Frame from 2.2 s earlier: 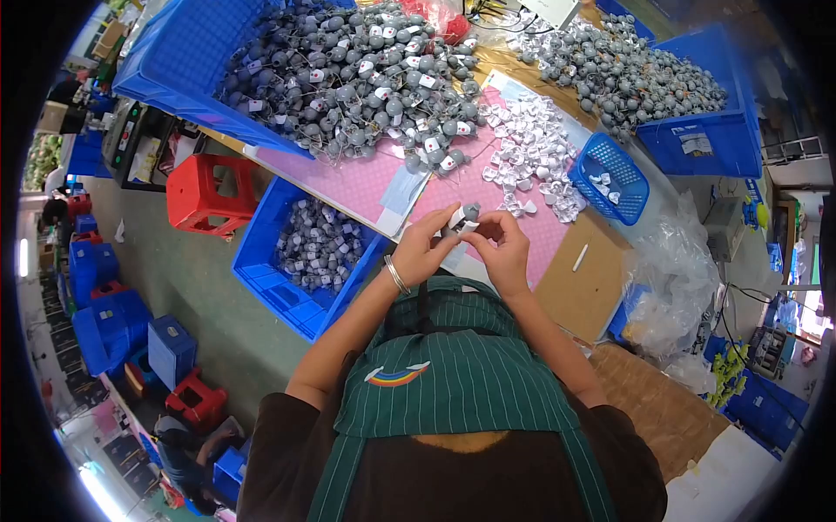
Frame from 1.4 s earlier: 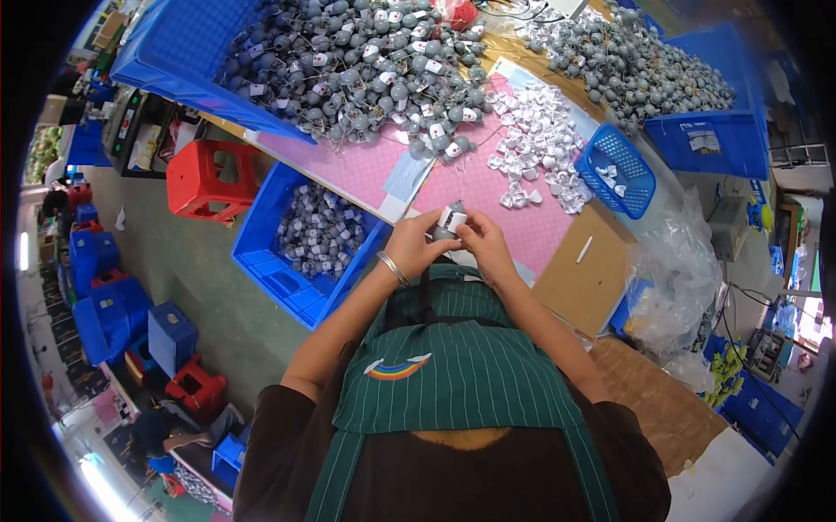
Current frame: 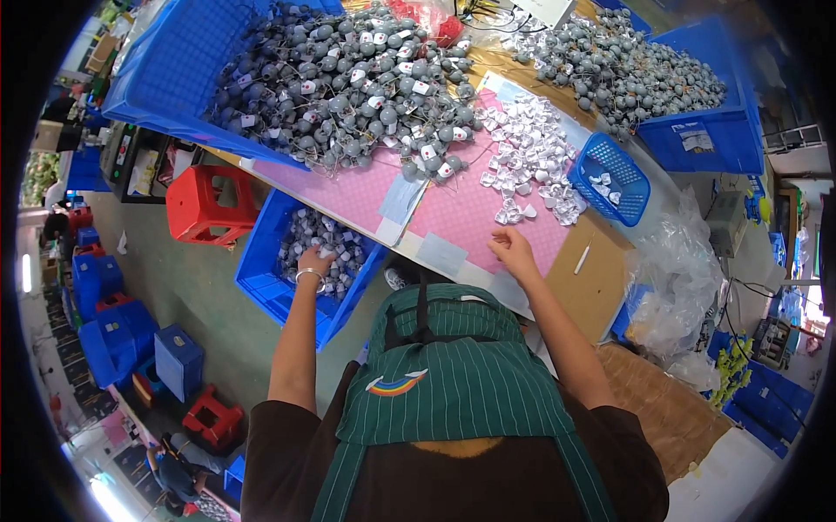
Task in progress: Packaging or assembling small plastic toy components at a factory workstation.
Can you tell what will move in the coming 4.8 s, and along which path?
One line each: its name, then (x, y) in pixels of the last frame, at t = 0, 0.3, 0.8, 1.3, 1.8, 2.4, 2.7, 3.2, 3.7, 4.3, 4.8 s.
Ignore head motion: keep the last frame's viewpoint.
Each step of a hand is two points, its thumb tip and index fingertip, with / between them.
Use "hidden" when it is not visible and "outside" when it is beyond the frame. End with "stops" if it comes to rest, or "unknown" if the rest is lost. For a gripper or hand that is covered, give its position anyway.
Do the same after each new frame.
gray toy mouse: (410, 170) (410, 170) (395, 174) (399, 220) (426, 220) (434, 239) (429, 236) (437, 235) (390, 237) hidden hidden
small white toy vest: (503, 217) (503, 217) (498, 229) (417, 230) (423, 224) (431, 238) (427, 233) (434, 235) (388, 238) hidden hidden
gray toy mouse: hidden hidden hidden (426, 167) (426, 167) (426, 167) (426, 167) (426, 167) (426, 167) (420, 168) (405, 186)
small white toy vest: hidden hidden hidden hidden hidden hidden hidden hidden (510, 214) (510, 214) (512, 231)
left hand: (331, 254)/(318, 245) (402, 185)/(391, 179) (412, 184)/(403, 191) (418, 238)/(401, 213) (436, 239)/(422, 212) (441, 259)/(436, 238) (436, 251)/(430, 229) (439, 245)/(430, 229) (391, 246)/(384, 235) (416, 164)/(395, 171) (401, 185)/(400, 183)
right hand: (486, 245)/(493, 235) (501, 236)/(509, 219) (501, 233)/(501, 225) (433, 236)/(429, 211) (435, 235)/(448, 203) (434, 243)/(440, 231) (429, 238)/(437, 226) (441, 246)/(446, 221) (446, 247)/(454, 221) (504, 228)/(511, 215) (502, 238)/(510, 228)

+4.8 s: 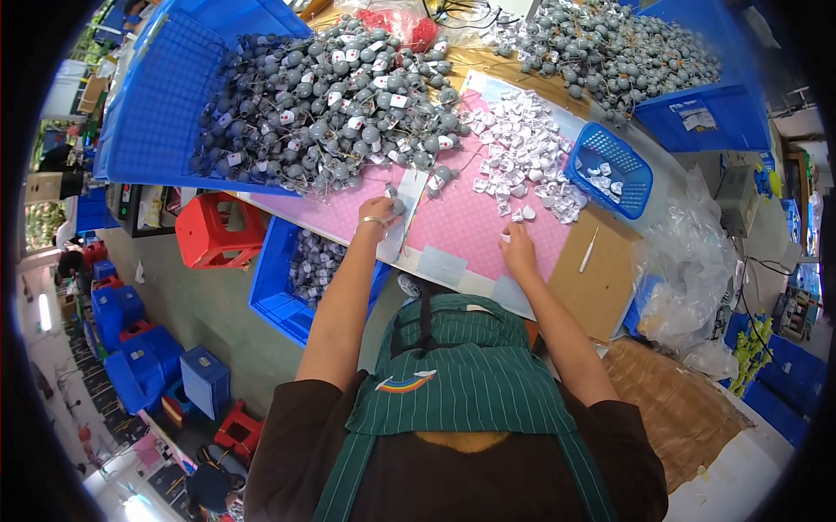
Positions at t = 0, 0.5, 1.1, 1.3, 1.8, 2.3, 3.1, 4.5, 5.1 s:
gray toy mouse: (395, 202) (415, 203) (430, 243) (435, 247) (442, 258) (361, 258) hidden hidden hidden
small white toy vest: (506, 238) (446, 234) (422, 257) (428, 260) (436, 266) (361, 258) hidden hidden hidden
gray toy mouse: (439, 179) (439, 179) (439, 179) (439, 179) (439, 179) (439, 179) (443, 204) (438, 249) (428, 259)
small white toy vest: hidden hidden hidden hidden hidden (512, 220) (509, 229) (440, 254) (430, 260)
left hand: (391, 200)/(391, 198) (418, 218)/(415, 201) (436, 262)/(431, 224) (442, 267)/(436, 228) (446, 273)/(447, 239) (365, 265)/(362, 250) (449, 198)/(440, 200) (446, 268)/(437, 226) (442, 274)/(433, 241)
right hand: (500, 242)/(506, 230) (451, 234)/(452, 223) (454, 253)/(454, 242) (453, 254)/(460, 238) (450, 258)/(449, 236) (463, 258)/(467, 242) (504, 234)/(509, 223) (459, 257)/(464, 243) (439, 260)/(441, 232)

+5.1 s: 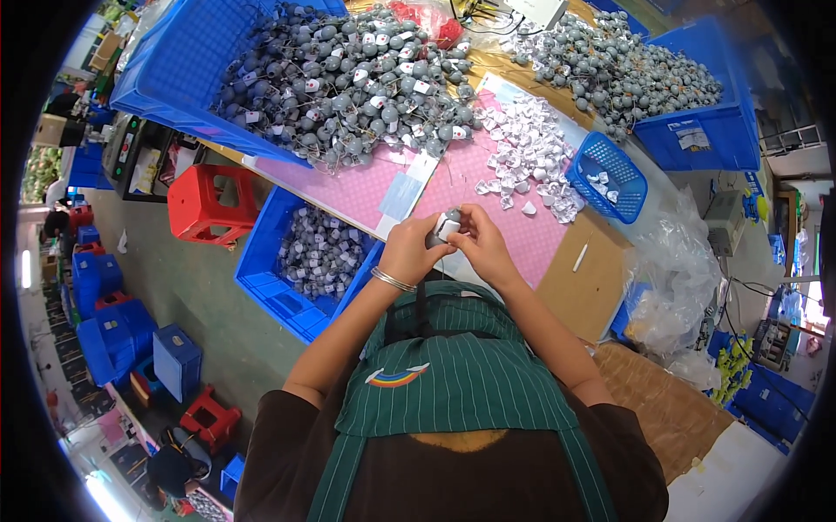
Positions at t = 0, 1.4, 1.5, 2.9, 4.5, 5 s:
gray toy mouse: (453, 132) (453, 132) (453, 132) (437, 204) (470, 215) (462, 230)
small white toy vest: (529, 207) (529, 207) (529, 207) (517, 223) (475, 217) (468, 223)
left hand: (453, 248)/(448, 215) (357, 216)/(353, 204) (370, 205)/(367, 193) (433, 206)/(432, 195) (461, 237)/(465, 205) (456, 238)/(461, 218)
right hand: (450, 236)/(455, 210) (494, 238)/(498, 229) (495, 238)/(499, 229) (505, 228)/(513, 218) (477, 232)/(489, 218) (466, 225)/(468, 214)

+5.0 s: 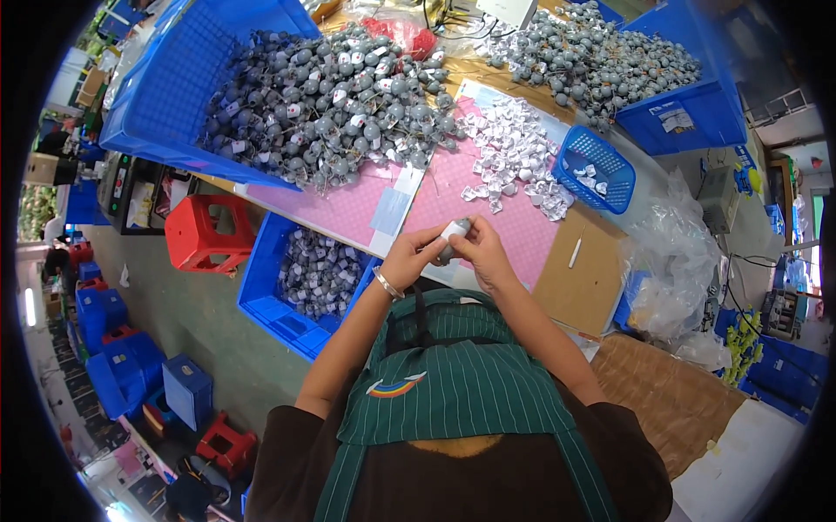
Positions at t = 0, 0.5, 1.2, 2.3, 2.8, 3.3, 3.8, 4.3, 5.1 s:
gray toy mouse: (451, 239) (327, 260) hidden hidden hidden hidden hidden hidden hidden
small white toy vest: (453, 232) (327, 259) hidden hidden hidden hidden hidden hidden hidden
gray toy mouse: hidden hidden (405, 155) (434, 236) (441, 243) (451, 242) (449, 244) (327, 256) hidden
small white toy vest: hidden (493, 205) (496, 224) (460, 235) (449, 244) (453, 241) (450, 239) (327, 254) hidden
gray toy mouse: hidden hidden hidden (439, 188) (439, 188) (439, 188) (439, 188) (439, 188) (452, 207)
small white toy vest: hidden hidden hidden hidden hidden hidden hidden (469, 195) (475, 224)
left hand: (445, 247)/(449, 227) (332, 267)/(323, 261) (421, 158)/(406, 161) (433, 245)/(438, 234) (450, 262)/(437, 234) (455, 260)/(447, 230) (455, 261)/(448, 235) (335, 270)/(320, 253) (444, 224)/(436, 216)
right hand: (453, 234)/(455, 223) (477, 230)/(480, 227) (491, 231)/(499, 219) (460, 233)/(459, 223) (457, 253)/(455, 246) (455, 251)/(466, 236) (445, 246)/(453, 231) (465, 241)/(472, 233) (476, 226)/(478, 219)

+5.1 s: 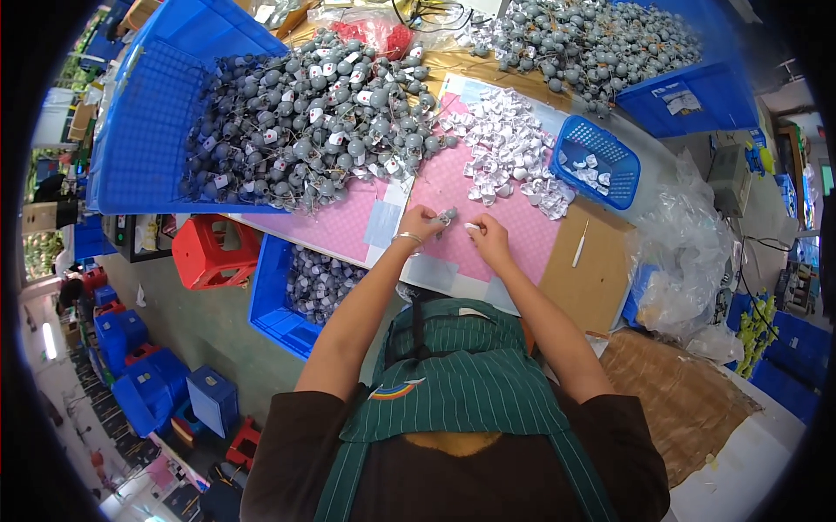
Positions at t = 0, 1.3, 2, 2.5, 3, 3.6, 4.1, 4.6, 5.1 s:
gray toy mouse: (444, 218) (421, 273) (420, 275) (427, 282) (328, 270) hidden hidden hidden hidden
small white toy vest: (472, 228) (439, 255) (435, 254) (440, 260) (330, 264) hidden hidden hidden hidden
small white toy vest: hidden hidden hidden hidden hidden (518, 202) (490, 230) (478, 230) (499, 241)
left hand: (441, 229)/(433, 220) (451, 273)/(440, 236) (441, 269)/(429, 240) (445, 284)/(438, 251) (339, 276)/(327, 265) (381, 171)/(378, 182) (369, 203)/(372, 206) (372, 170)/(373, 166) (378, 169)/(377, 166)
right hand: (473, 230)/(475, 222) (450, 266)/(454, 254) (448, 264)/(459, 250) (435, 266)/(440, 248) (479, 233)/(489, 223) (513, 213)/(517, 206) (487, 237)/(488, 225) (473, 236)/(479, 221) (493, 246)/(501, 232)

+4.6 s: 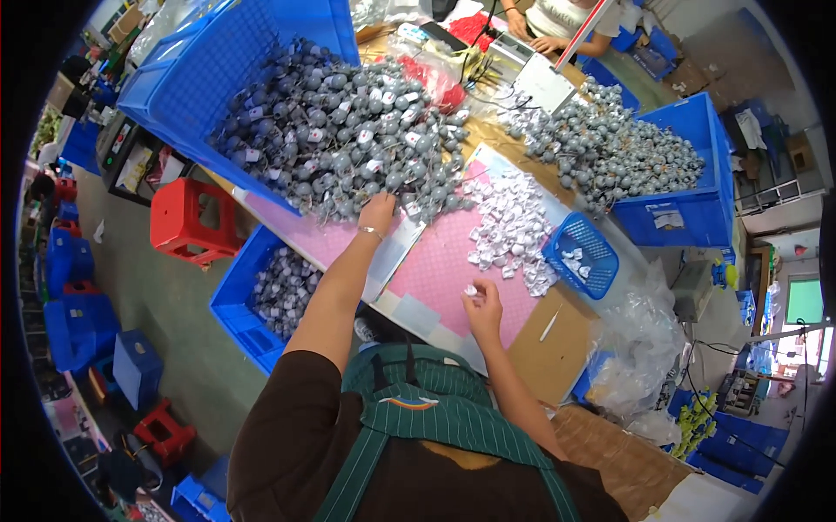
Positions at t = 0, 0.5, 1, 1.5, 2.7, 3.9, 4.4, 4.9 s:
gray toy mouse: hidden (393, 189) (419, 237) (407, 252) (449, 288) (300, 282) (367, 272) hidden
small white toy vest: (472, 290) (486, 304) (460, 270) (466, 288) (451, 286) (300, 281) (367, 270) hidden
small white toy vest: hidden hidden hidden hidden hidden (506, 270) (484, 263) (481, 276)
left hand: (389, 205)/(391, 202) (396, 207)/(396, 204) (417, 240)/(416, 222) (408, 261)/(405, 250) (438, 288)/(442, 271) (304, 287)/(294, 275) (373, 278)/(363, 267) (321, 275)/(314, 259)
right hand: (466, 294)/(475, 282) (480, 308)/(490, 297) (462, 276)/(463, 263) (466, 291)/(469, 279) (449, 296)/(464, 283) (478, 286)/(484, 280) (481, 271)/(488, 261) (479, 283)/(486, 274)

